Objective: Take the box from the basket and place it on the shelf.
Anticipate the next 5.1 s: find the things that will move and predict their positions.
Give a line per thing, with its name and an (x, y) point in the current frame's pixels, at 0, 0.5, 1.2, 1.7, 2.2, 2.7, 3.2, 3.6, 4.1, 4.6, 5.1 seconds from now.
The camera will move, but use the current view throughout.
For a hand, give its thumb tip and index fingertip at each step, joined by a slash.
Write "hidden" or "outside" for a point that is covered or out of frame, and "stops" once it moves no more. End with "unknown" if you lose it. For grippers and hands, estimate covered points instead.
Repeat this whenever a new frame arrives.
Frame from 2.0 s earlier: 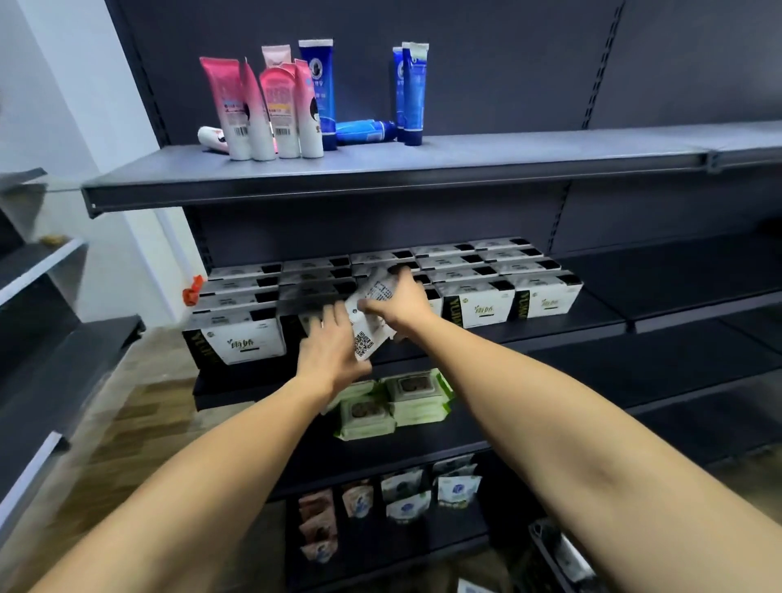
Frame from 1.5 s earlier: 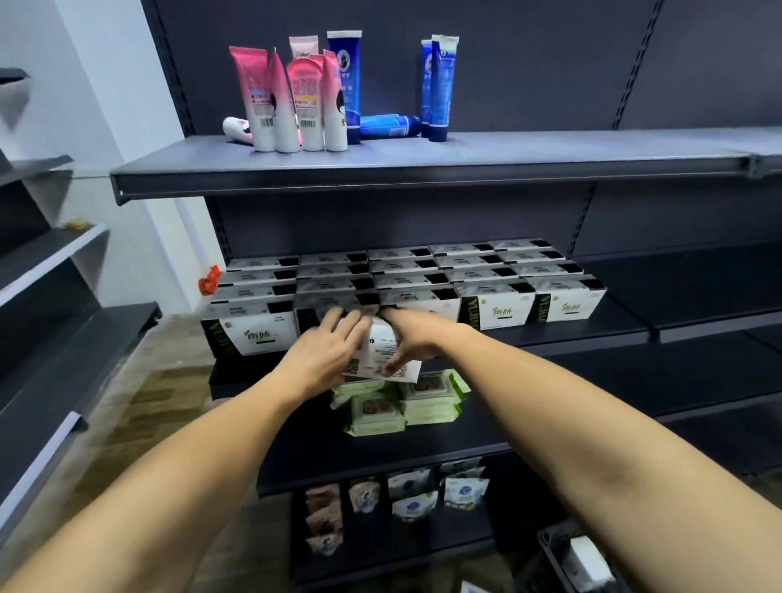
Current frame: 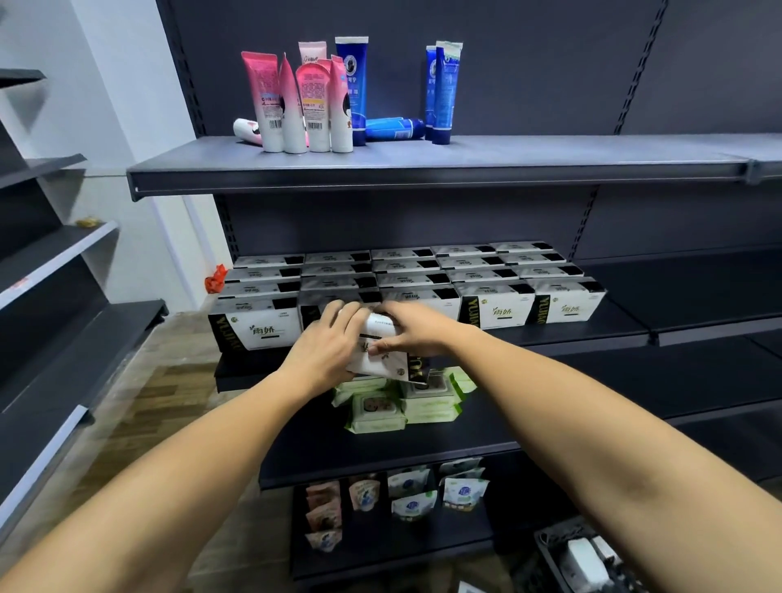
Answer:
white and black box: (385, 348) (377, 295) (353, 332) (269, 354) (245, 351) (245, 344) (244, 345) (253, 346) (253, 346) hidden hidden
left hand: (347, 382)/(359, 313) (391, 335)/(359, 304) (354, 349)/(335, 300) (250, 397)/(197, 361) (214, 385)/(174, 353) (219, 383)/(186, 349) (218, 393)/(186, 361) (250, 404)/(229, 367) (382, 413)/(369, 365) (663, 539)/(648, 470) outside/(755, 527)
right hand: (367, 352)/(372, 308) (383, 297)/(397, 294) (374, 349)/(361, 303) (284, 369)/(279, 322) (253, 357)/(251, 316) (257, 369)/(239, 324) (253, 358)/(235, 321) (283, 378)/(279, 325) (411, 403)/(427, 349) (694, 541)/(729, 482) outside

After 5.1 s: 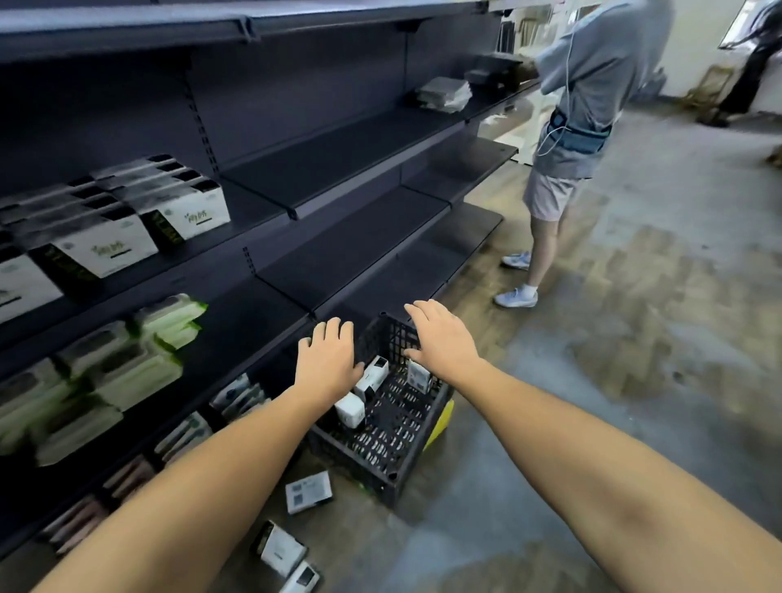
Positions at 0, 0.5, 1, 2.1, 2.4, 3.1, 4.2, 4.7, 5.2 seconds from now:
white and black box: (371, 377) (371, 377) (371, 377) (371, 377) (371, 377) (374, 386) (350, 297) (304, 318) (167, 454)
left hand: (363, 362)/(346, 324) (336, 335)/(320, 309) (340, 324)/(321, 300) (355, 389)/(338, 373) (361, 400)/(347, 386) (361, 407)/(349, 394) (331, 332)/(315, 317) (293, 362)/(266, 348) (161, 538)/(111, 536)
right hand: (404, 352)/(410, 303) (374, 328)/(369, 286) (371, 309)/(360, 275) (386, 368)/(376, 346) (384, 386)/(373, 365) (385, 380)/(370, 371) (367, 293)/(357, 277) (324, 309)/(310, 292) (196, 437)/(158, 419)

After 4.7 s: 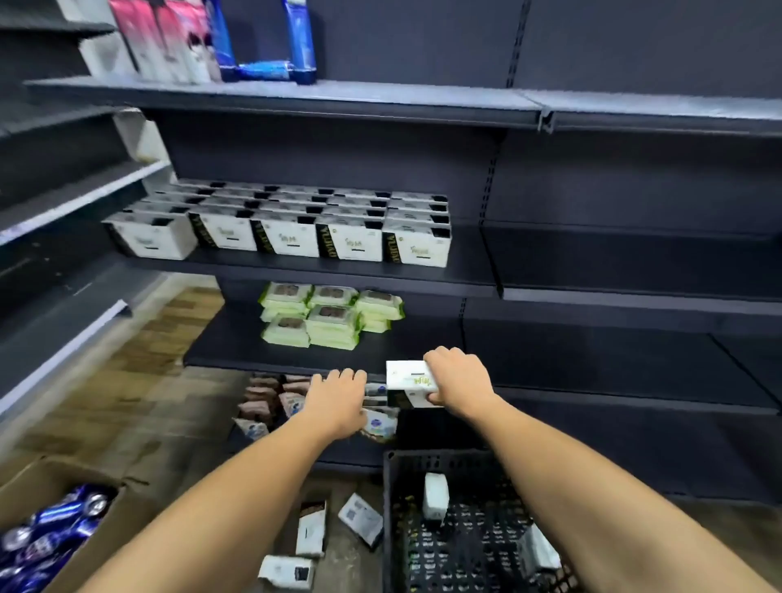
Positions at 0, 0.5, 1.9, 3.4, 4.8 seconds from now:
white and black box: (414, 383) (254, 387) (214, 242) (231, 245) (236, 245)
left hand: (363, 407)/(359, 378) (200, 430)/(193, 402) (168, 263)/(164, 236) (172, 237)/(174, 193) (221, 294)/(246, 266)
right hand: (430, 391)/(432, 366) (269, 393)/(265, 362) (215, 245)/(219, 221) (213, 247)/(214, 222) (246, 286)/(267, 256)

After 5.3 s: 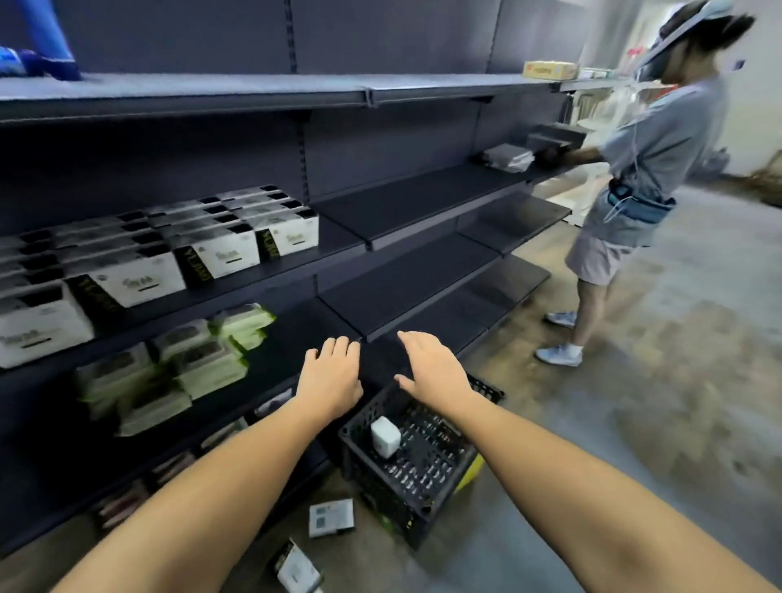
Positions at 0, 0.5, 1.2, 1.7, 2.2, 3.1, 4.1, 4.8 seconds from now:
white and black box: (385, 437) (385, 437) (385, 437) (385, 437) (382, 434) (396, 404) (358, 358) (225, 415)
left hand: (358, 380)/(354, 348) (407, 396)/(397, 373) (365, 370)/(350, 356) (365, 411)/(347, 402) (380, 434)/(371, 422) (370, 420)/(362, 408) (348, 390)/(333, 378) (191, 466)/(171, 458)
right hand: (395, 375)/(403, 329) (476, 401)/(477, 358) (402, 376)/(397, 343) (395, 420)/(387, 398) (388, 441)/(376, 422) (400, 403)/(389, 386) (369, 358)/(351, 338) (225, 417)/(203, 393)

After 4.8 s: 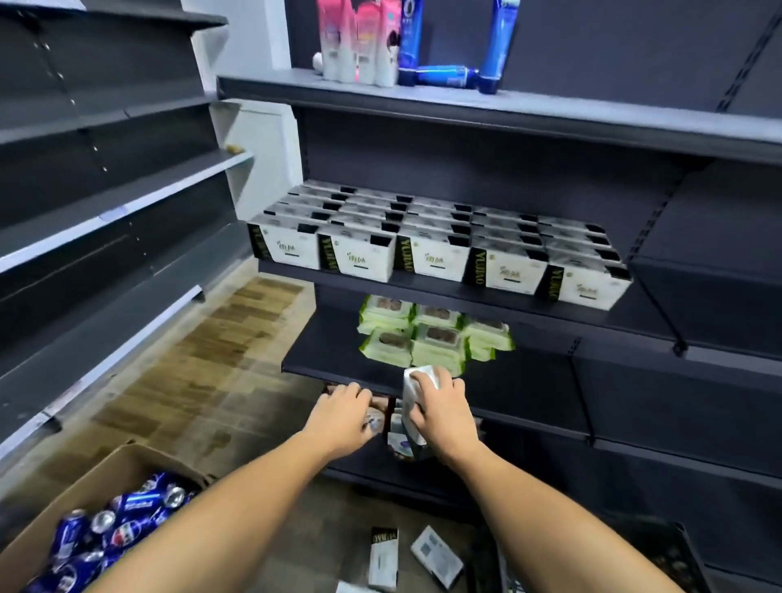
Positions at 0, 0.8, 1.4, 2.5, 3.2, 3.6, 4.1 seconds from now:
white and black box: (417, 401) (433, 291) (448, 260) (444, 278) (427, 279) stops
left hand: (371, 419)/(366, 400) (417, 327)/(400, 292) (429, 290)/(425, 245) (434, 278)/(434, 238) (395, 265)/(392, 217) (395, 265)/(394, 217) (396, 268)/(397, 221)
right hand: (415, 405)/(414, 373) (433, 273)/(438, 247) (453, 249)/(476, 222) (443, 276)/(443, 234) (424, 283)/(425, 252) (425, 276)/(422, 243) (423, 293)/(432, 257)

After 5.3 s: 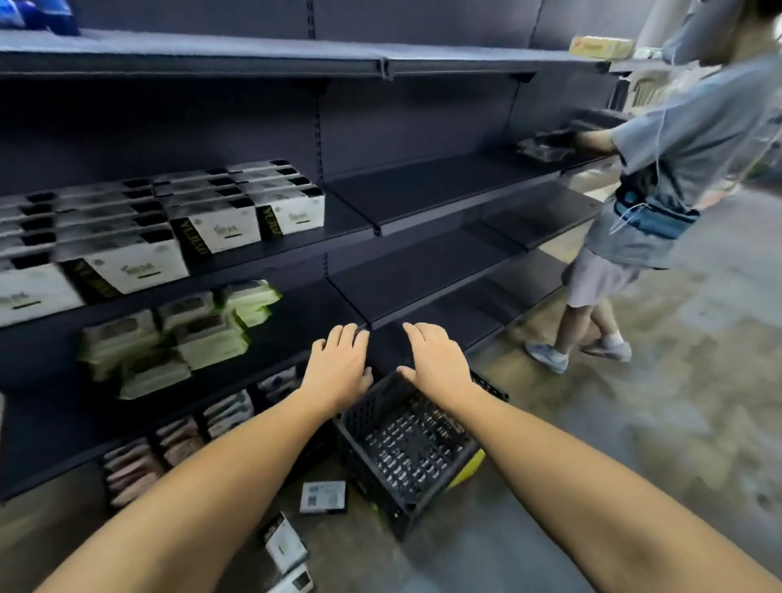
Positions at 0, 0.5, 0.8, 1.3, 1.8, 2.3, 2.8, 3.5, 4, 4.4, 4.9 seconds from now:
white and black box: hidden (457, 407) (457, 407) (457, 407) (457, 407) (454, 404) (438, 399) (413, 344) (384, 348) (311, 361) (240, 317)
left hand: (370, 368)/(363, 332) (429, 377)/(419, 349) (426, 360)/(417, 339) (438, 365)/(431, 351) (437, 396)/(431, 384) (430, 402)/(424, 390) (424, 398)/(418, 383) (398, 345)/(388, 324) (371, 357)/(351, 333) (294, 373)/(271, 349) (218, 339)/(195, 308)
right hand: (396, 366)/(409, 320) (479, 386)/(490, 350) (483, 371)/(495, 341) (466, 375)/(473, 355) (455, 405)/(460, 384) (462, 413)/(456, 385) (446, 392)/(447, 372) (424, 332)/(420, 309) (395, 331)/(386, 311) (322, 343)/(306, 319) (241, 301)/(229, 271)

